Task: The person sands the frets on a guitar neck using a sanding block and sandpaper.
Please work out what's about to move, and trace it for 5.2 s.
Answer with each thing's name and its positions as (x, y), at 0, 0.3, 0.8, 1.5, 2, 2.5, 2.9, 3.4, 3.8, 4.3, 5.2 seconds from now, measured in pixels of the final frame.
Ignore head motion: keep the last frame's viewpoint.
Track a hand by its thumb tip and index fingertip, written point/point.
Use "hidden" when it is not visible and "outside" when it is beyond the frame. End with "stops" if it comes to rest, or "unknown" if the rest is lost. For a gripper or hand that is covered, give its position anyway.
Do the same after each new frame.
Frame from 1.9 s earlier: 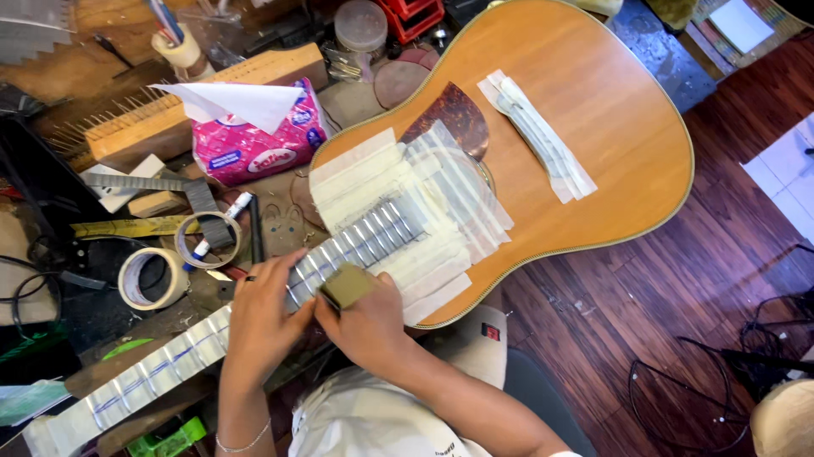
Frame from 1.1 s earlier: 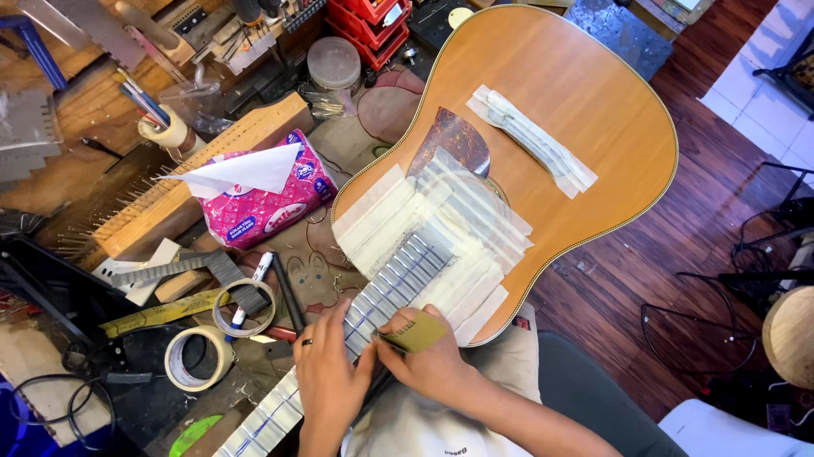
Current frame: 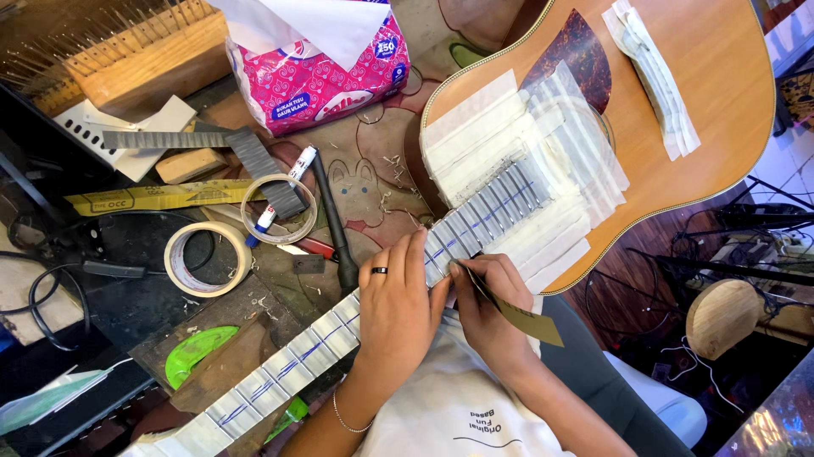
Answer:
folded gray and yellow sandpaper strip: (509, 311) (465, 257) (470, 257) (512, 306) (514, 308) (504, 304) (513, 307) (501, 313) (507, 321) (509, 304) (509, 306)
right hand: (458, 266)/(460, 268) (434, 239)/(440, 238) (434, 240)/(445, 237) (451, 263)/(458, 263) (452, 265)/(459, 267) (446, 258)/(454, 257) (449, 266)/(455, 266) stops

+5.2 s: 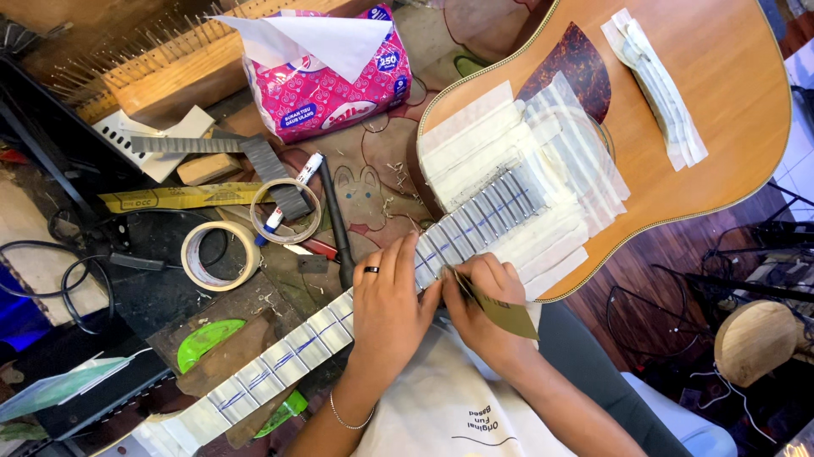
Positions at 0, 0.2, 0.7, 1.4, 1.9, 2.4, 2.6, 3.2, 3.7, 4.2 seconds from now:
folded gray and yellow sandpaper strip: (499, 310) (449, 233) (459, 250) (495, 314) (460, 316) (452, 305) (418, 272) (425, 269) (431, 276) (438, 279)
right hand: (443, 269)/(451, 271) (424, 242)/(434, 244) (424, 247)/(438, 248) (462, 281)/(466, 265) (460, 277)/(464, 275) (453, 266)/(456, 265) (443, 246)/(437, 241) (448, 255)/(440, 247) (437, 256)/(440, 248) (437, 262)/(446, 259)

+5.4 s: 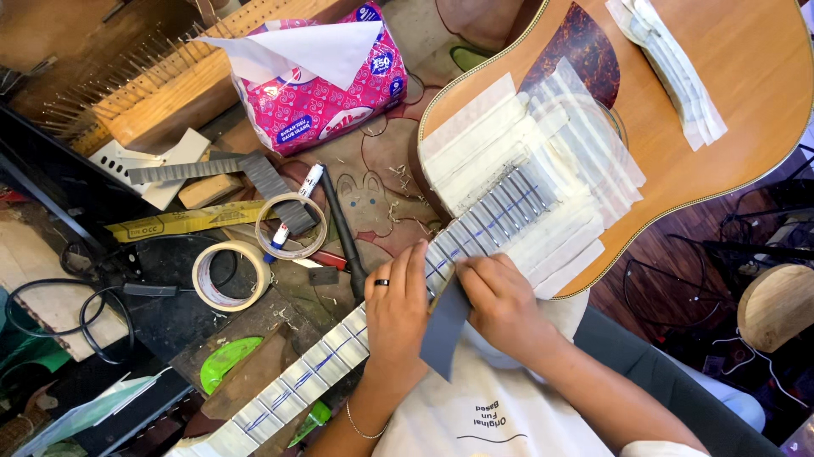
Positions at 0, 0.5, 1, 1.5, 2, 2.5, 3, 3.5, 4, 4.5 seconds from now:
folded gray and yellow sandpaper strip: (444, 325) (433, 323) (459, 329) (465, 335) (454, 335) (455, 331) (438, 307) (446, 307) (428, 306) (426, 280)
left hand: (452, 289)/(423, 242) (442, 274)/(425, 243) (449, 278)/(424, 243) (458, 283)/(424, 243) (454, 283)/(425, 243) (443, 282)/(425, 243) (446, 285)/(429, 244) (447, 283)/(426, 244) (434, 282)/(427, 246) (442, 280)/(425, 259)
right hand: (458, 271)/(459, 265) (462, 266)/(453, 262) (471, 273)/(462, 276) (473, 280)/(468, 277) (472, 277)/(462, 276) (471, 272)/(462, 274) (464, 267)/(455, 267) (466, 270)/(457, 270) (459, 264)/(451, 264) (455, 260)/(446, 256)

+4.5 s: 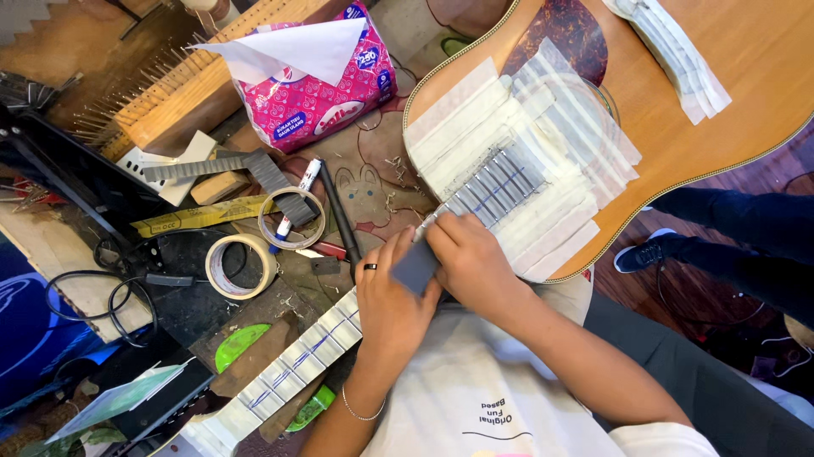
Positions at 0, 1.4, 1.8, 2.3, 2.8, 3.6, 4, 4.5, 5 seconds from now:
folded gray and yellow sandpaper strip: (416, 265) (401, 267) (432, 304) (442, 305) (442, 306) (474, 285) (467, 287) (469, 289) (460, 288)
left hand: (431, 264)/(413, 245) (434, 269)/(415, 243) (429, 263)/(413, 229) stops
right hand: (444, 246)/(434, 241) (444, 244)/(433, 237) (454, 252)/(443, 252) (461, 254)/(449, 250) (458, 255)/(447, 255) (455, 272)/(457, 263) (440, 257)/(446, 250) (446, 265)/(449, 257) (451, 270)/(449, 260)

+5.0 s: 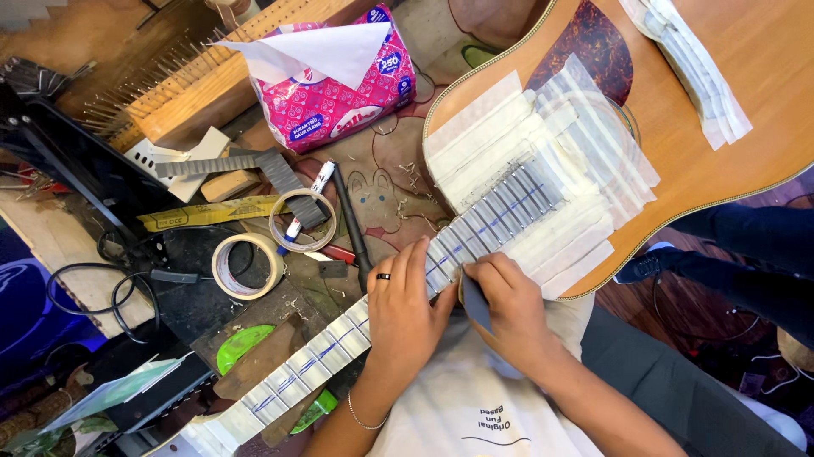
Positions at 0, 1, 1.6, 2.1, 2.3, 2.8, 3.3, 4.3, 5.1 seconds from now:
folded gray and yellow sandpaper strip: (473, 301) (466, 286) (476, 297) (475, 298) (562, 315) (546, 263) (562, 301) (559, 338) (648, 348)
left hand: (452, 285)/(426, 240) (448, 287)/(426, 241) (452, 287)/(425, 242) (447, 287)/(424, 242) (459, 282)/(430, 239) (482, 280)/(469, 256) (484, 280)/(481, 254) (495, 300)/(487, 283) (599, 281)/(594, 256)
right hand: (464, 282)/(463, 272) (458, 274)/(462, 268) (463, 279)/(466, 274) (468, 293)/(470, 280) (488, 295)/(489, 292) (491, 273)/(486, 253) (482, 293)/(489, 261) (500, 306)/(505, 287) (633, 293)/(657, 279)

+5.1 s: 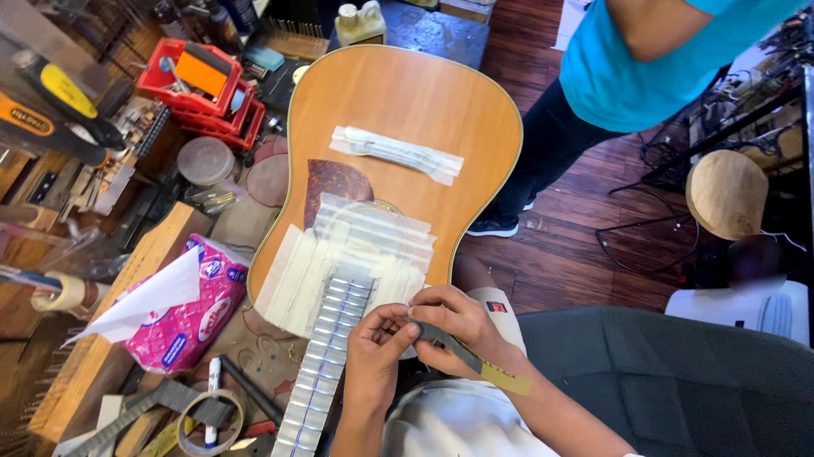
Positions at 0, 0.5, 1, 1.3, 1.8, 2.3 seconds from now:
folded gray and yellow sandpaper strip: (466, 357) (466, 347) (478, 349) (483, 348) (462, 344) (445, 332)
left hand: (417, 328)/(407, 311) (419, 318)/(411, 300) (427, 317)/(421, 300) (432, 317)/(426, 300) (407, 313)/(398, 298) (390, 305)/(380, 290)
right hand: (417, 329)/(411, 314) (425, 319)/(419, 305) (435, 327)/(429, 307) (440, 330)/(434, 308) (409, 326)/(405, 307) (390, 321)/(384, 299)

